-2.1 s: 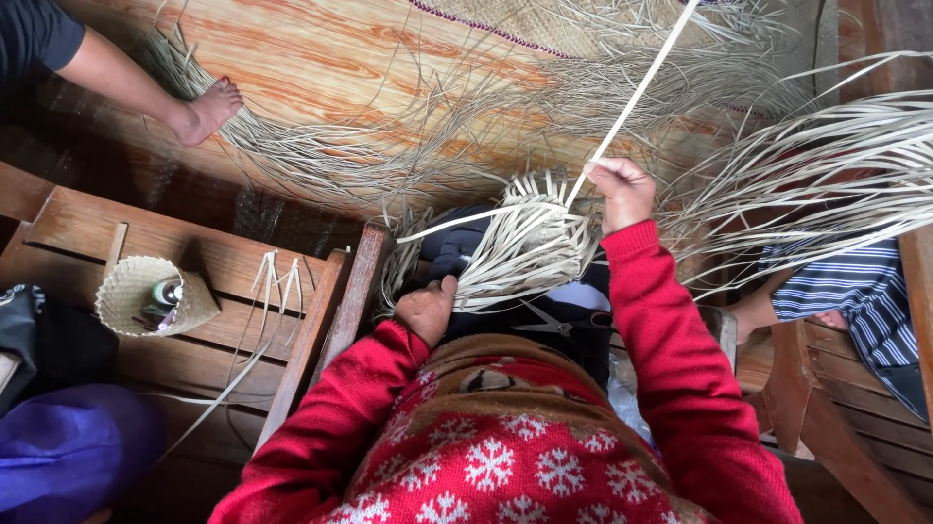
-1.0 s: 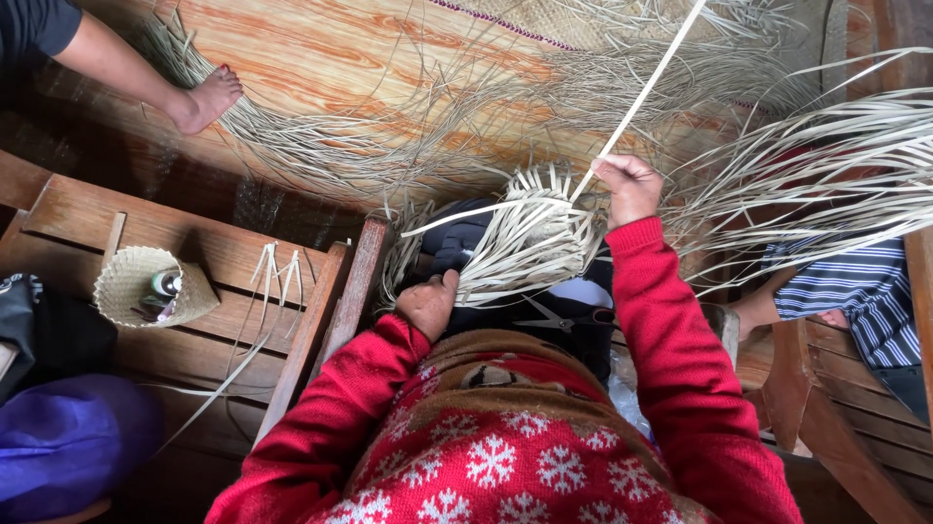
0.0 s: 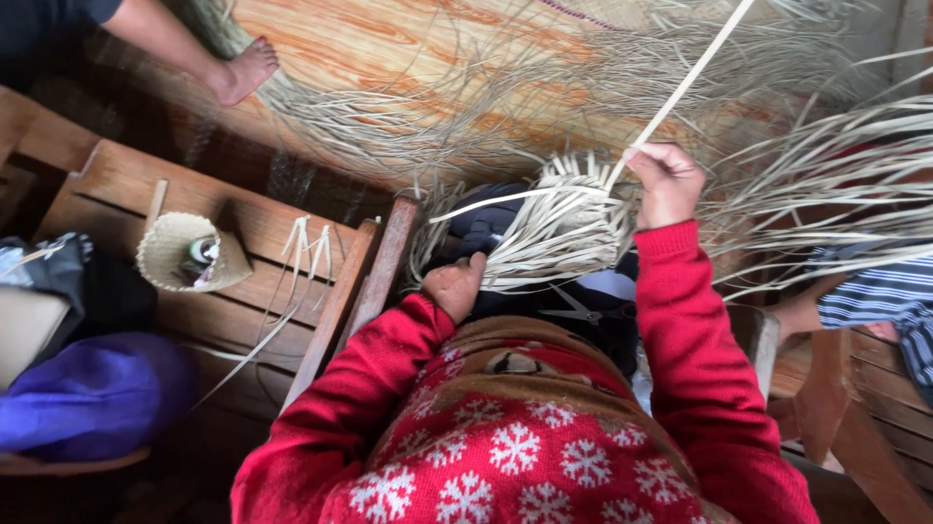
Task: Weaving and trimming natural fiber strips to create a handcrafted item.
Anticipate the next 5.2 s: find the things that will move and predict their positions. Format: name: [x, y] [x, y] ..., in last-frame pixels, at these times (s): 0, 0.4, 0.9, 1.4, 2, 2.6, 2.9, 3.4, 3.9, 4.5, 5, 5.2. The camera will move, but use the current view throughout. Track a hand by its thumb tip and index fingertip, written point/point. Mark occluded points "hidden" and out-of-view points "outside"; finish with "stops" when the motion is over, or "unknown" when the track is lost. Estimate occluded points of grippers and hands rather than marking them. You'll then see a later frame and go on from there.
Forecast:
partly woven straw basket: [573, 221] [565, 219] [551, 218] [547, 218] [555, 213] stops
right hand: [622, 154]/[636, 143] [597, 169]/[606, 160] [561, 201]/[555, 205] [556, 206]/[555, 215] [559, 207]/[560, 220] [556, 211]/[558, 223] stops

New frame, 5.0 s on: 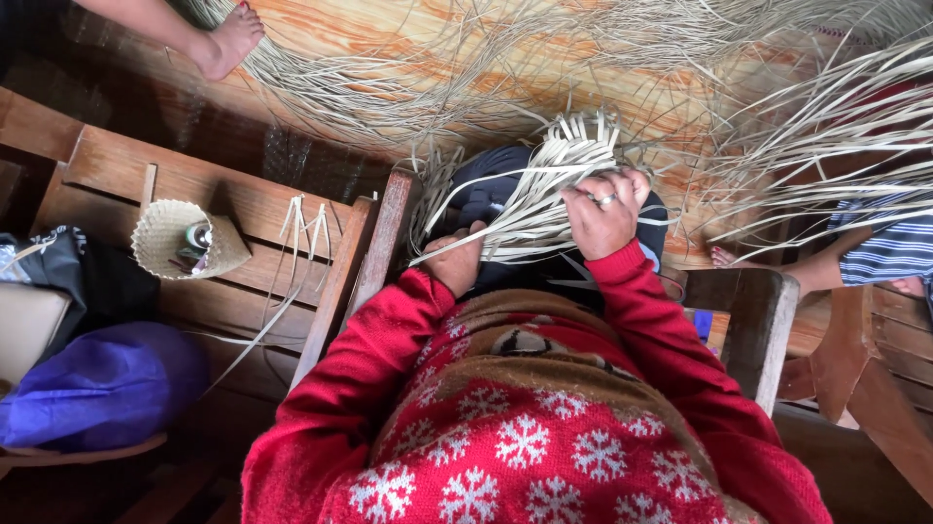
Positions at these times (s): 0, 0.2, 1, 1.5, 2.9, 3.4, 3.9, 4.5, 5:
partly woven straw basket: [561, 180] [561, 179] [560, 180] [576, 184] [591, 180] [594, 179] [603, 172] [570, 181] [585, 177]
black-handled scissors: [583, 281] [583, 281] [583, 281] [583, 281] [590, 277] [623, 283] [521, 198] [648, 166] [517, 186]
left hand: [487, 227]/[475, 243] [483, 232]/[476, 242] [487, 231]/[478, 241] [473, 243]/[475, 241] [489, 220]/[494, 206] [492, 204]/[498, 187] [497, 224]/[492, 223] [472, 227]/[478, 216] [477, 253]/[475, 229]
right hand: [564, 184]/[569, 198] [563, 186]/[569, 199] [561, 188]/[566, 200] [652, 113]/[646, 125] [619, 316]/[618, 280] [624, 328]/[623, 297] [551, 216]/[562, 201] [592, 208]/[613, 203] [503, 221]/[513, 212]

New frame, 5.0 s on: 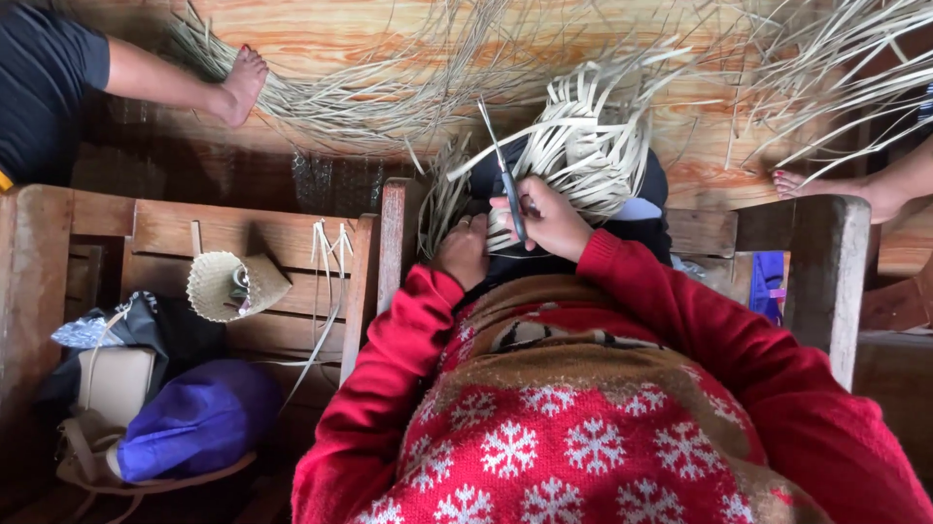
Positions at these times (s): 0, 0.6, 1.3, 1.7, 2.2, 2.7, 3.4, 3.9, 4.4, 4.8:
partly woven straw basket: [586, 146] [580, 145] [576, 116] [589, 131] [586, 147] [589, 149] [580, 150] [573, 151] [581, 156] [589, 161]
black-handled scissors: [507, 178] [527, 194] [570, 254] [571, 247] [537, 246] [533, 241] [524, 239] [521, 242] stops
left hand: [489, 249]/[484, 224] [491, 256]/[478, 241] [504, 214]/[492, 204] [516, 230]/[512, 226] [485, 232]/[486, 233] [483, 225]/[488, 233] [484, 225]/[488, 227] [481, 234]/[480, 231] [493, 242]/[496, 233] [495, 251]/[499, 242]
right hand: [499, 217]/[509, 204] [527, 255]/[531, 237] [581, 294]/[599, 277] [574, 280]/[600, 272] [547, 276]/[573, 274] [540, 272]/[564, 276] [532, 277]/[556, 280] [530, 277]/[553, 281] [528, 282]/[553, 282] [529, 288]/[543, 285]

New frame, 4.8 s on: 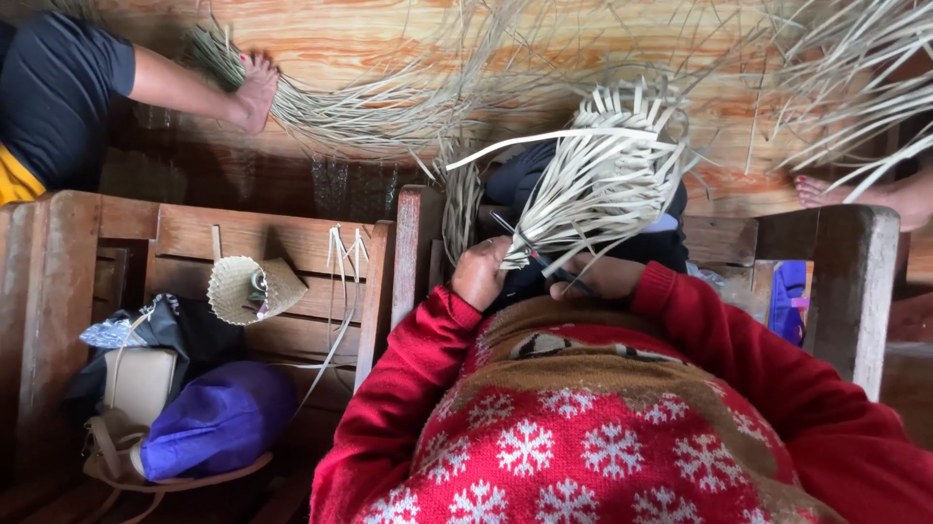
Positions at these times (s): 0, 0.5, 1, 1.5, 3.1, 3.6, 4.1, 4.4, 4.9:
black-handled scissors: [536, 255] [530, 258] [527, 258] [768, 279] hidden hidden hidden hidden hidden
bundle of cut fiber strips: hidden hidden [463, 241] [494, 230] [551, 173] [429, 123] [218, 213] [307, 349] [255, 340]
left hand: [511, 255]/[515, 246] [504, 253]/[507, 247] [493, 250]/[501, 243] [376, 198]/[392, 219] [560, 276]/[526, 173] [461, 187]/[424, 137] [154, 309]/[87, 270] [212, 506]/[60, 382] [381, 353]/[369, 302]
right hand: [546, 293]/[560, 290] [545, 295]/[554, 291] [541, 298]/[558, 297] [723, 313]/[723, 287] [506, 195]/[502, 197] [366, 152]/[362, 153] unknown

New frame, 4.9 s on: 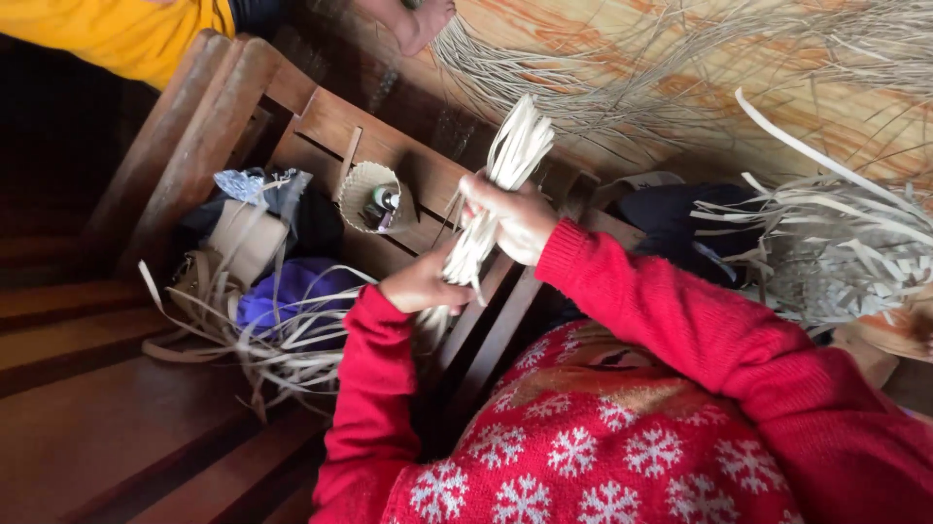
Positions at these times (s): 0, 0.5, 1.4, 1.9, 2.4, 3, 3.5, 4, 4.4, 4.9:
partly woven straw basket: [831, 255] [831, 255] [831, 255] [831, 255] [831, 255] [831, 255] [831, 255] [862, 217] [869, 219] [895, 223]
black-handled scissors: hidden hidden hidden [817, 398] [817, 398] [817, 398] [817, 398] [817, 398] [817, 398] [796, 372]
bundle of cut fiber strips: [478, 233] [425, 251] [447, 233] [446, 238] [672, 165] stops
left hand: [475, 299]/[483, 248] [433, 273]/[423, 246] [480, 250]/[424, 212] [484, 259]/[423, 215] [435, 225]/[417, 199] outside outside/[894, 112] [761, 97]/[748, 105] [777, 86]/[758, 87] [856, 76]/[832, 81]
right hand: [466, 176]/[474, 191] [487, 237]/[475, 230] [754, 253]/[719, 246] unknown

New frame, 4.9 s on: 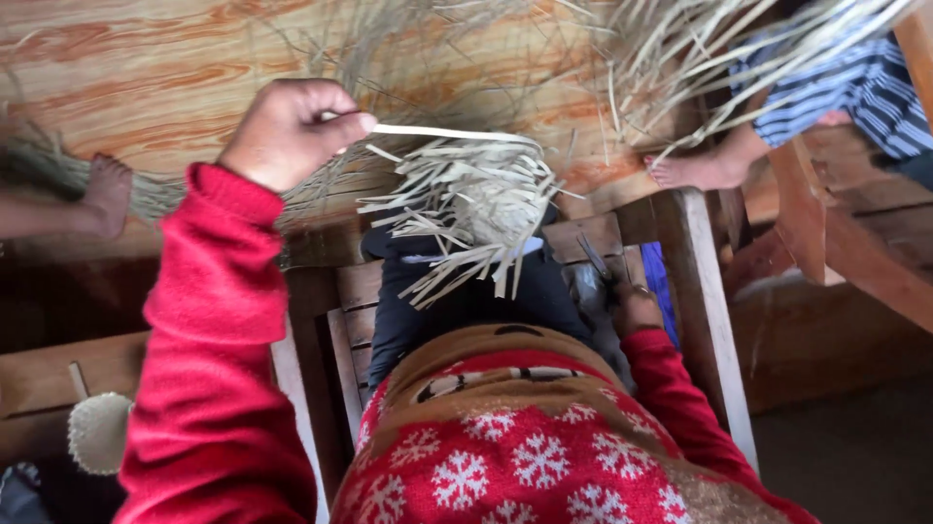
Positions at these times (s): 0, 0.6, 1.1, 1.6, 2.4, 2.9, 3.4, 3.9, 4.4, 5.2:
partly woven straw basket: [488, 204] [487, 202] [484, 191] [495, 195] [495, 195] [481, 217] [483, 191] [481, 199] [474, 203] [323, 163]
black-handled scissors: [604, 274] [625, 253] [431, 222] [493, 242] [611, 315] stops
left hand: [372, 124]/[358, 139] [356, 130]/[335, 154] [345, 137]/[350, 161] [283, 129]/[293, 136] [528, 103]/[477, 114] [455, 199]/[444, 200] [444, 246]/[449, 241] [416, 297]/[422, 286] [452, 179]/[457, 161] [316, 183]/[300, 198]
right hand: [621, 307]/[615, 289] [625, 296]/[623, 262] [469, 270]/[419, 241] [520, 315]/[476, 268] [579, 274]/[601, 204] [524, 259]/[457, 161] [522, 246]/[480, 241] [420, 282]/[400, 284] [409, 303]/[424, 310] [430, 239]/[432, 233]

